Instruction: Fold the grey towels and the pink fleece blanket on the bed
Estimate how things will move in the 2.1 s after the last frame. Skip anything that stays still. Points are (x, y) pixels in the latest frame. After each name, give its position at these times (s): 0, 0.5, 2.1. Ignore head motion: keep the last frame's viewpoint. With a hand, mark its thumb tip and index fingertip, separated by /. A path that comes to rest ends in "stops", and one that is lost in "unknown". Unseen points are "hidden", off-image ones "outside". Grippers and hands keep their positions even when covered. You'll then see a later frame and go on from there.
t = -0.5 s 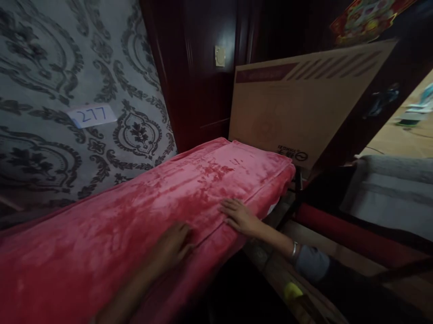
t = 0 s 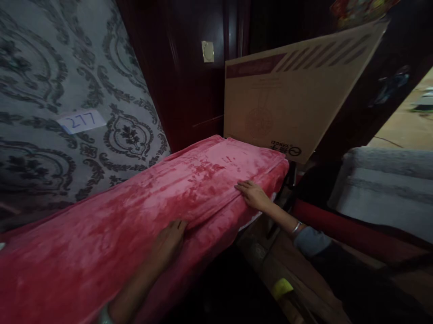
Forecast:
left hand: (178, 234)/(187, 227) (179, 232)/(191, 221) (183, 231)/(194, 214)
right hand: (244, 194)/(233, 186) (257, 176)/(248, 172) (270, 154)/(266, 150)

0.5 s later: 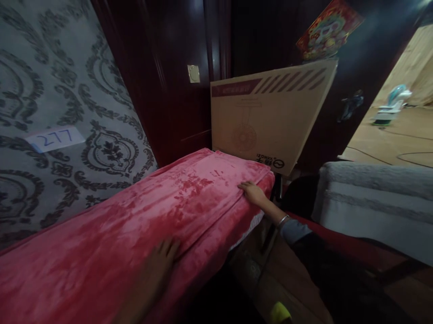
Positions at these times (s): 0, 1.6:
right hand: (246, 191)/(237, 187) (257, 168)/(254, 164)

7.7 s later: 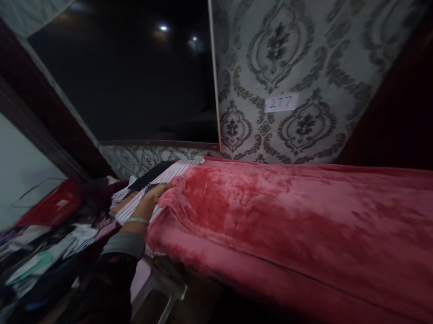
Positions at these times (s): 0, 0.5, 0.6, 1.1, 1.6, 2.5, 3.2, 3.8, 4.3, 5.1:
pink fleece blanket: hidden (346, 226) (347, 226) (353, 228) (336, 221) (344, 223) (351, 224) (356, 228) (341, 221) (338, 223)

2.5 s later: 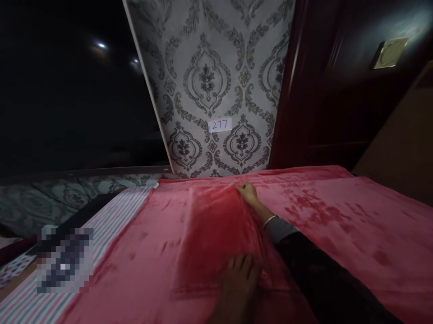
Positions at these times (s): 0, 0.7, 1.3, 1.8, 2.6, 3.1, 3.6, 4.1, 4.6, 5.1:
pink fleece blanket: (284, 225) (287, 227) (291, 230) (282, 224) (281, 226) (283, 222) (285, 222) (292, 228) (293, 228) (296, 234)
left hand: (254, 277)/(258, 266) (251, 280)/(260, 265) (218, 245)/(223, 236) (195, 206)/(192, 205) unknown

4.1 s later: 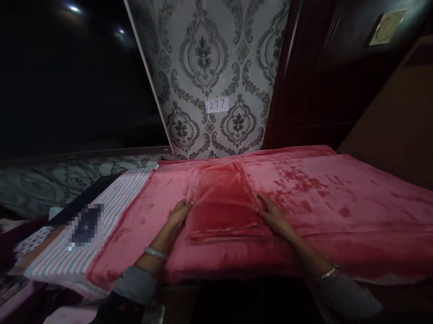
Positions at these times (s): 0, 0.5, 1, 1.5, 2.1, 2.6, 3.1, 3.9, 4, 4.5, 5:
left hand: (198, 201)/(196, 202) (199, 215)/(195, 206) (235, 232)/(238, 224) (255, 229)/(257, 233) (235, 186)/(236, 179) (243, 172)/(239, 165) (240, 167)/(236, 163) (204, 218)/(201, 211) (204, 218)/(200, 211) (197, 212)/(198, 209) (203, 181)/(199, 168)
right hand: (255, 209)/(254, 195) (260, 216)/(258, 198) (271, 225)/(265, 213) (274, 229)/(266, 216) (260, 225)/(248, 222) (260, 228)/(250, 226) (263, 226)/(250, 224) (258, 238)/(252, 225) (259, 239)/(252, 225) (222, 241)/(210, 218) (238, 231)/(222, 210)

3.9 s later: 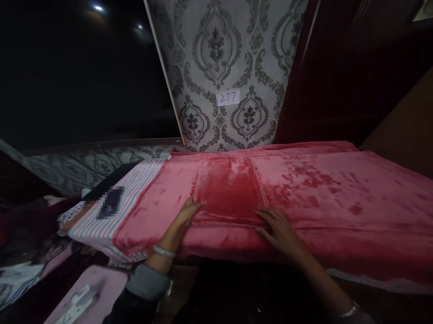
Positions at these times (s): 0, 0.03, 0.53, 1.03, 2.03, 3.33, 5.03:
pink fleece blanket: (284, 189) (284, 188) (281, 188) (285, 184) (253, 192) (255, 184) (263, 181)
left hand: (209, 202)/(207, 197) (209, 202)/(206, 197) (203, 196)/(204, 194) (210, 170)/(208, 159) (174, 185)/(173, 175) (223, 185)/(220, 175) (263, 184)/(264, 184)
right hand: (259, 225)/(254, 213) (259, 225)/(254, 213) (225, 224)/(215, 203) (240, 217)/(226, 197) (197, 232)/(193, 218) (374, 200)/(376, 188) unknown

